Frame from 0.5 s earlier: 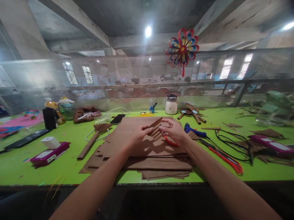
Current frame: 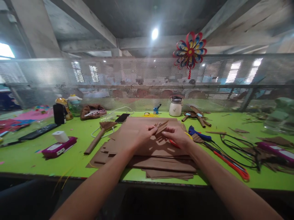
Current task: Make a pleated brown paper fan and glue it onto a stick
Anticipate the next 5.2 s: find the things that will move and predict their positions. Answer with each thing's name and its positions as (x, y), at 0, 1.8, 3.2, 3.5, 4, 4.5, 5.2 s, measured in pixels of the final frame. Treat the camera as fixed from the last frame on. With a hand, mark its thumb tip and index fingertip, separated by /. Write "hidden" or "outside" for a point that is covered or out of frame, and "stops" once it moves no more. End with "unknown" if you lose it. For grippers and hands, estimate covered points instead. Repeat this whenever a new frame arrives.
left hand: (158, 129)/(159, 133) (158, 134)/(160, 138) (160, 134)/(162, 137) (160, 135)/(163, 138) (160, 135)/(163, 138) (160, 132)/(161, 137) (161, 131)/(163, 136)
right hand: (163, 134)/(159, 132) (160, 134)/(162, 138) (160, 135)/(161, 138) (160, 134)/(161, 138) (161, 132)/(160, 131) (164, 129)/(163, 130) (164, 130)/(163, 130)

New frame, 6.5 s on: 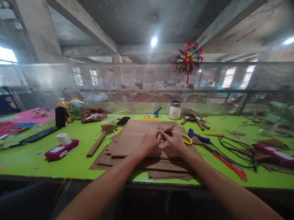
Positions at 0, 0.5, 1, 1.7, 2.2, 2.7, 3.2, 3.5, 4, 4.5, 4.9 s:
small pleated brown paper piece: (166, 129) (165, 128) (167, 125) (160, 120) (166, 125) (165, 124) (165, 126) stops
left hand: (161, 134)/(161, 137) (161, 133)/(162, 137) (163, 131)/(166, 136) (158, 128)/(160, 130) (163, 132)/(164, 135) (161, 132)/(164, 136) (163, 135)/(166, 137) (164, 135)/(166, 137) (164, 135)/(167, 137) (160, 129)/(164, 135) (164, 135)/(167, 137)
right hand: (161, 133)/(161, 135) (162, 133)/(160, 132) (165, 131)/(162, 132) (174, 122)/(174, 127) (163, 131)/(161, 130) (165, 129)/(162, 131) (167, 129)/(165, 129) stops

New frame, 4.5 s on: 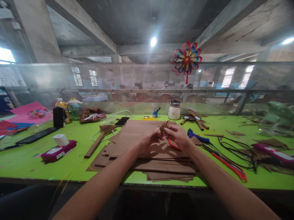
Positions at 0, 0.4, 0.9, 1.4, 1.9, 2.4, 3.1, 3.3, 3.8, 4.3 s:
small pleated brown paper piece: (164, 127) (163, 127) (160, 124) (163, 129) (156, 120) (157, 124) (159, 124) stops
small pleated brown paper piece: hidden hidden hidden (171, 130) (165, 128) stops
left hand: (159, 130)/(163, 135) (163, 135)/(166, 137) (161, 131)/(163, 133) (167, 139)/(169, 139) (158, 128)/(160, 129) (159, 130)/(161, 132) (161, 132)/(163, 134) stops

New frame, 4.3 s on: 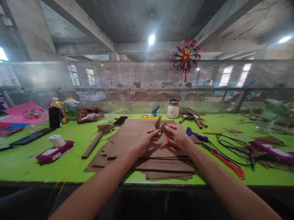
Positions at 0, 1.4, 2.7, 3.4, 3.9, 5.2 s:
small pleated brown paper piece: (158, 123) (160, 125) (159, 127) (162, 129) (160, 131) (170, 127)
left hand: (159, 131)/(161, 133) (161, 132)/(162, 135) (163, 135)/(164, 138) (166, 139)/(165, 143) (164, 138)/(163, 142) (157, 129)/(156, 130)
right hand: (165, 127)/(165, 129) (166, 127)/(166, 129) (164, 129)/(162, 132) (161, 133)/(161, 138) (162, 132)/(162, 137) (164, 130)/(165, 134)

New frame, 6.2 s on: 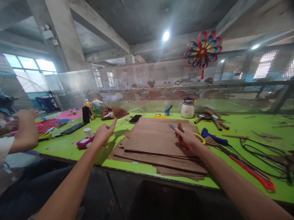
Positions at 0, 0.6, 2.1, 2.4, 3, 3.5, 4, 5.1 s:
small pleated brown paper piece: (180, 128) (186, 123) (172, 128) (172, 127) (167, 128) (163, 120) stops
pleated brown paper fan on a stick: (131, 125) (154, 116) (166, 124) (167, 123) (161, 123) (159, 123) (159, 122) (159, 119)
blue hot glue gun: (211, 136) (211, 136) (211, 136) (211, 136) (207, 131) (209, 132) (212, 107) (180, 125)
right hand: (175, 129)/(175, 133) (180, 125)/(179, 127) (176, 121)/(168, 126) (170, 124)/(169, 134) (204, 128)/(202, 129) (217, 139)/(215, 137) (213, 113)/(212, 109) (182, 129)/(180, 135)

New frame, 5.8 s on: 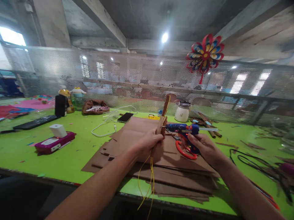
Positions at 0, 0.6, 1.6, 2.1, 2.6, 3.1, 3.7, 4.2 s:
small pleated brown paper piece: (164, 126) (164, 125) (163, 127) (164, 126) (164, 127) (163, 131) (169, 135) (170, 135)
blue hot glue gun: (184, 130) (184, 130) (186, 129) (185, 130) (186, 130) (185, 133) (198, 124) (196, 137)
right hand: (188, 136)/(185, 145) (188, 138)/(185, 145) (190, 136)/(188, 144) (189, 138)/(185, 145) (188, 139)/(186, 146) (185, 142)/(186, 148) (191, 130)/(192, 124) (191, 129)/(189, 129)

